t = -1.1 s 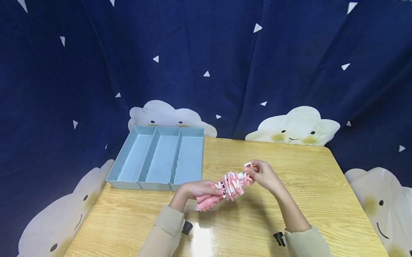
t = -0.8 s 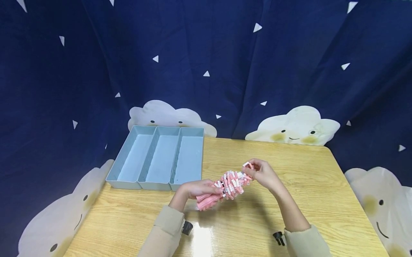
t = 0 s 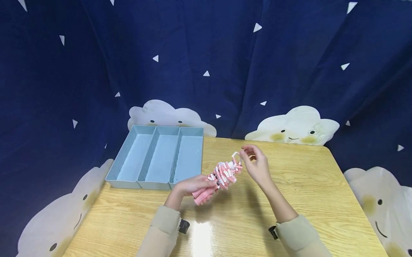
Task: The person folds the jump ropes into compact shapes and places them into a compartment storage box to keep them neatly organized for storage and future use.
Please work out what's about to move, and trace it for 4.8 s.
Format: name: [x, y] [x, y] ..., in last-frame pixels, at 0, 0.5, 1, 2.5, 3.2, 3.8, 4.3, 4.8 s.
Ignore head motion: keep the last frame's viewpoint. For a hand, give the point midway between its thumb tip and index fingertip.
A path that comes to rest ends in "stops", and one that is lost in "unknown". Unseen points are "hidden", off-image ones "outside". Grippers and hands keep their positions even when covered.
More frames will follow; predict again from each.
pink and white beaded jump rope: [220, 178] [200, 164] [182, 157] [161, 151] [162, 152] [165, 155] stops
left hand: [217, 188] [202, 174] [186, 164] [166, 156] [168, 157] [170, 159] [169, 159] [162, 158]
right hand: [243, 150] [234, 148] [220, 151] [203, 162] stops

